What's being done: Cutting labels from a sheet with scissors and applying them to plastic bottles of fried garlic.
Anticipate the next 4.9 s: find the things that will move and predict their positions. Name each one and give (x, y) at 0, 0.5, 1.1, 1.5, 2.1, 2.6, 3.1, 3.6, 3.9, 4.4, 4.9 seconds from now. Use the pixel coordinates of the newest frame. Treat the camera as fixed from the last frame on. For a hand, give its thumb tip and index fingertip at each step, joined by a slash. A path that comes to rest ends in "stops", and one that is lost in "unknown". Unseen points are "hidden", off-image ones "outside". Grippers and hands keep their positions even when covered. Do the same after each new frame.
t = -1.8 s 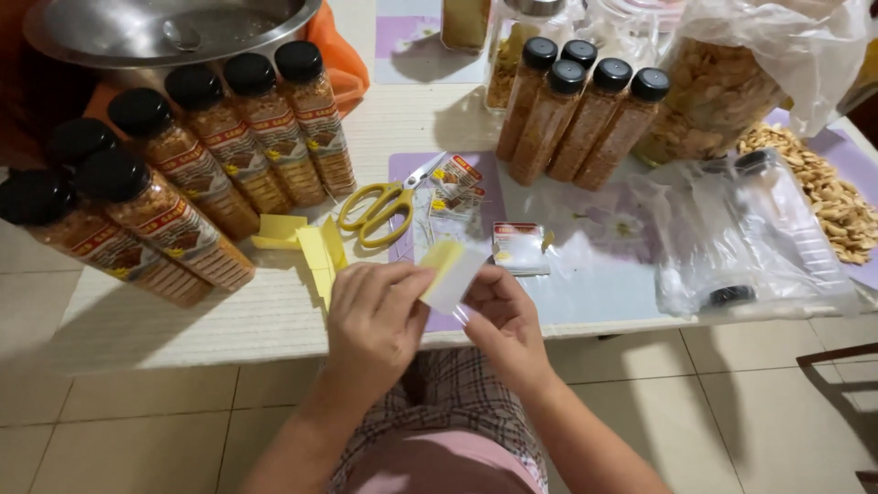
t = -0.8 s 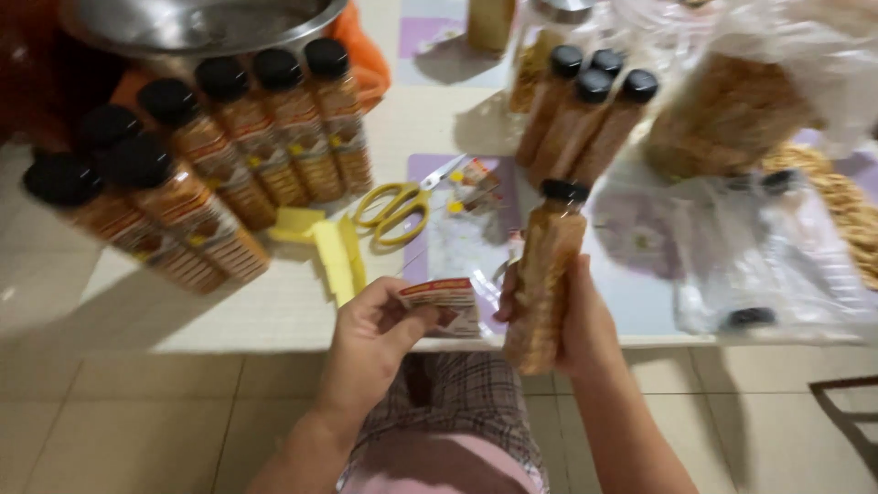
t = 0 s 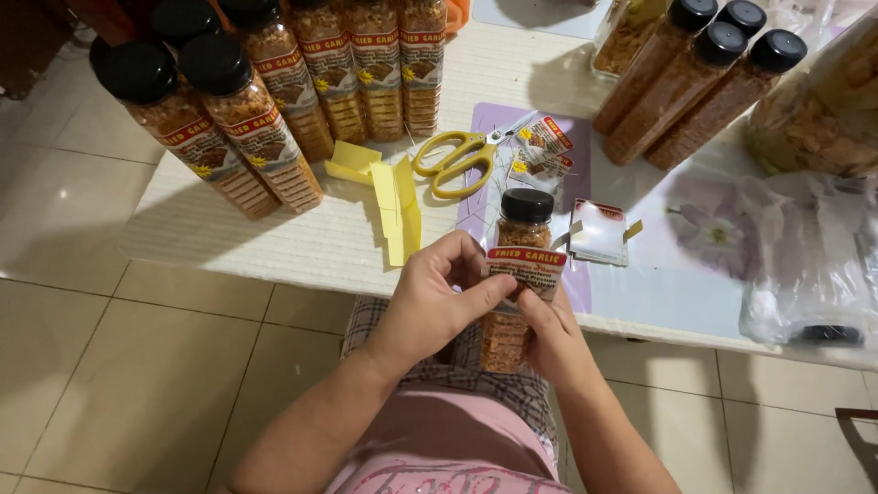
fried garlic bottle with black cap: (514, 283) (510, 278) (510, 278) (512, 279) (512, 288) (502, 292) (505, 286) (506, 281) (507, 280) (507, 286) (495, 295)
fried garlic sticker label: (523, 279) (517, 278) (519, 274) (521, 275) (520, 289) (509, 294) (513, 287) (514, 280) (515, 279) (513, 286) (500, 297)
left hand: (513, 285)/(481, 280) (509, 280)/(481, 267) (525, 275)/(483, 212) (523, 277)/(482, 212) (524, 290)/(489, 217) (521, 297)/(484, 216) (525, 289)/(485, 210) (528, 281)/(487, 200) (530, 278)/(491, 199) (530, 288)/(493, 205) (519, 286)/(499, 212)
right hand: (517, 293)/(517, 242) (512, 288)/(505, 246) (512, 287)/(504, 245) (513, 288)/(503, 247) (515, 300)/(505, 257) (509, 302)/(494, 261) (509, 300)/(499, 258) (509, 295)/(499, 253) (509, 290)/(499, 250) (511, 292)/(503, 243) (498, 304)/(489, 254)

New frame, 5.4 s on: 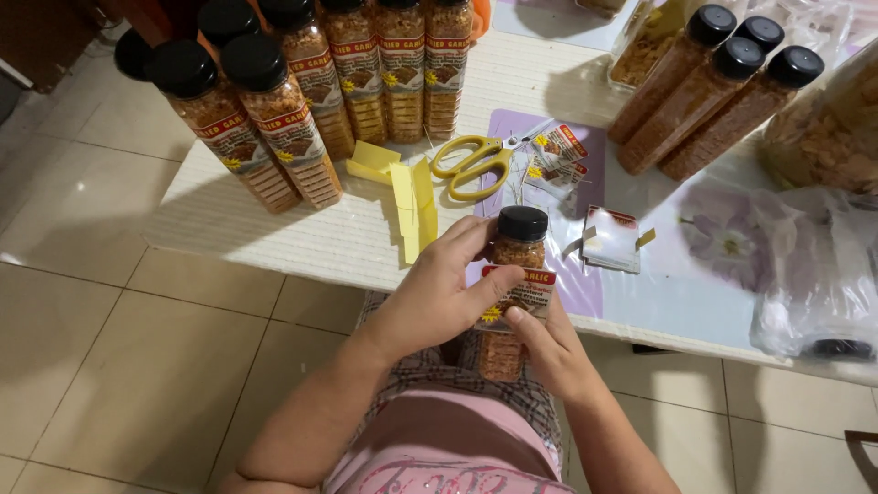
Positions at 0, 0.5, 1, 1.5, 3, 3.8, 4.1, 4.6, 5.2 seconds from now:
fried garlic bottle with black cap: (510, 295) (528, 281) (518, 293) (531, 277) (580, 256) (574, 266) (562, 264) (536, 274) (545, 270)
fried garlic sticker label: (514, 298) (534, 269) (524, 263) (538, 258) (588, 267) (582, 266) (567, 268) (542, 276) (549, 273)
yellow label backing paper: hidden hidden (544, 256) (549, 294) (458, 185) stops
left hand: (526, 265)/(524, 224) (491, 279)/(521, 251) (508, 272)/(537, 258) (533, 303)/(531, 302) (599, 345)/(583, 238) (562, 361)/(548, 255) (546, 327)/(541, 231) (541, 257)/(536, 174) (540, 287)/(536, 191)
right hand: (516, 302)/(505, 259) (581, 264)/(514, 268) (597, 277)/(517, 235) (611, 272)/(541, 231) (598, 286)/(570, 233) (610, 285)/(565, 245) (606, 283)/(546, 244) (548, 273)/(534, 231) (554, 268)/(538, 226)

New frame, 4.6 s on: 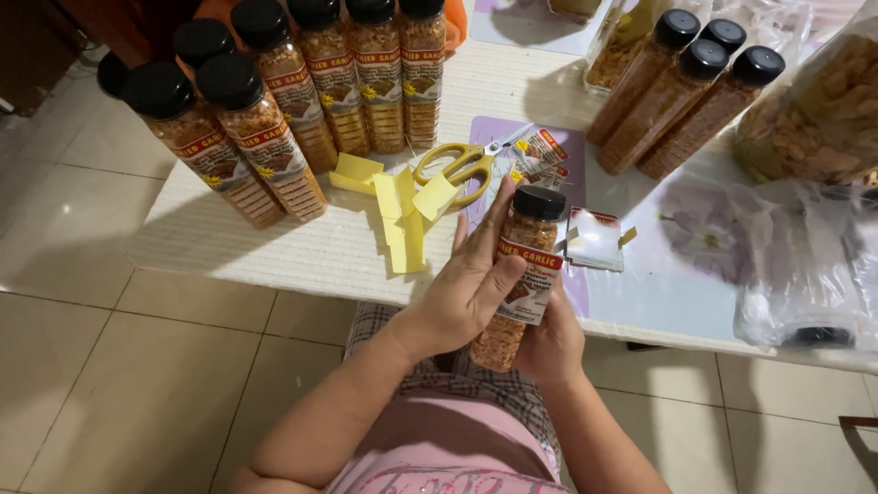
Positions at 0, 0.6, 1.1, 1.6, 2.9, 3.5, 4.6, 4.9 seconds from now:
fried garlic bottle with black cap: (519, 280) (527, 275) (512, 281) (509, 279) (505, 287) (522, 286) (546, 195) (556, 46)
fried garlic sticker label: (524, 281) (531, 278) (516, 288) (510, 286) (503, 284) (522, 278) (547, 206) (556, 47)
left hand: (520, 264)/(512, 182) (519, 293)/(514, 199) (528, 276)/(503, 183) (533, 266)/(492, 170) (549, 213)/(472, 107) (547, 222)/(473, 124) (595, 130)/(603, 83) outside
right hand: (531, 278)/(516, 237) (536, 272)/(519, 232) (539, 280)/(540, 231) (531, 291)/(543, 236) (529, 287)/(511, 232) (545, 275)/(506, 270) (610, 231)/(580, 188) (649, 242)/(648, 204)

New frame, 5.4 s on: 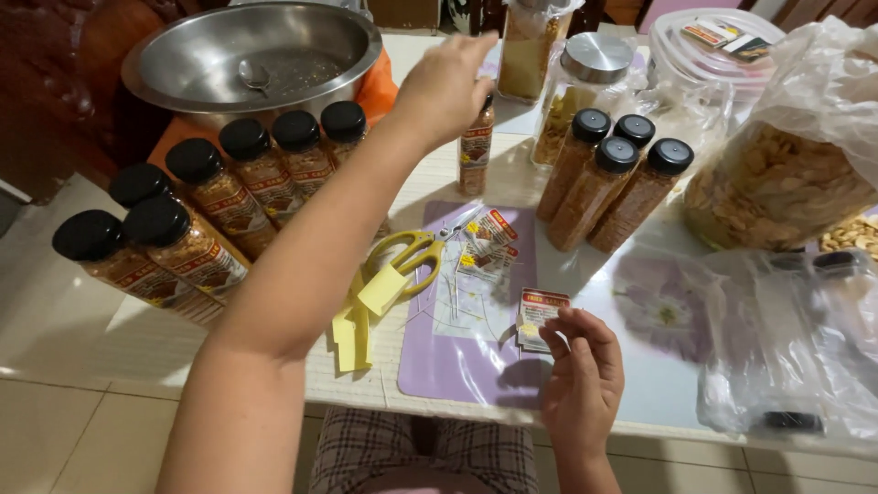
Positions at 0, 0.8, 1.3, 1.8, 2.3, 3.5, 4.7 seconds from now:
fried garlic bottle with black cap: (635, 196) (635, 196) (635, 196) (635, 196) (635, 196) (576, 254) (433, 314)
fried garlic sticker label: (491, 229) (491, 229) (491, 229) (485, 230) (474, 232) (446, 215) (438, 421)
left hand: (491, 81)/(494, 34) (396, 269)/(401, 250) (394, 278)/(397, 259) (403, 274)/(398, 256) (462, 234)/(466, 196) (414, 215)/(410, 208) (396, 409)/(402, 402)
right hand: (580, 343)/(577, 318) (567, 290)/(554, 266) (531, 281)/(538, 261) (476, 252)/(502, 233) (482, 226)/(483, 222) (576, 290)/(582, 264) (431, 408)/(447, 389)

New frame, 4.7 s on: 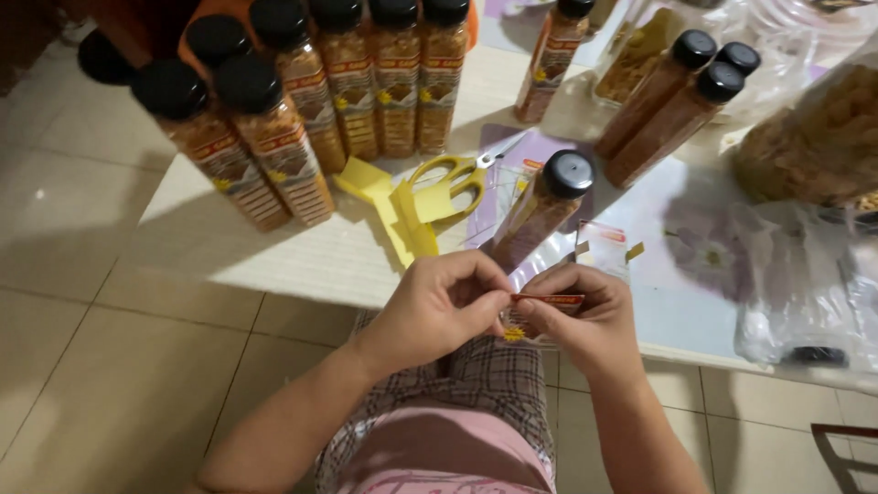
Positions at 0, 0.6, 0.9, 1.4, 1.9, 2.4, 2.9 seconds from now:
fried garlic sticker label: (540, 317) (540, 333) (549, 336) (558, 336) (558, 335) (565, 337) (568, 340)
left hand: (510, 300)/(515, 293) (510, 307)/(518, 304) (517, 312)/(526, 310) (522, 313)/(531, 310) (523, 317)/(532, 316) (523, 311)/(525, 318) (527, 308)/(528, 320)
right hand: (519, 310)/(533, 294) (518, 315)/(528, 303) (523, 318)/(531, 307) (527, 319)/(535, 307) (528, 317)/(536, 307) (533, 320)/(535, 313) (530, 327)/(536, 315)

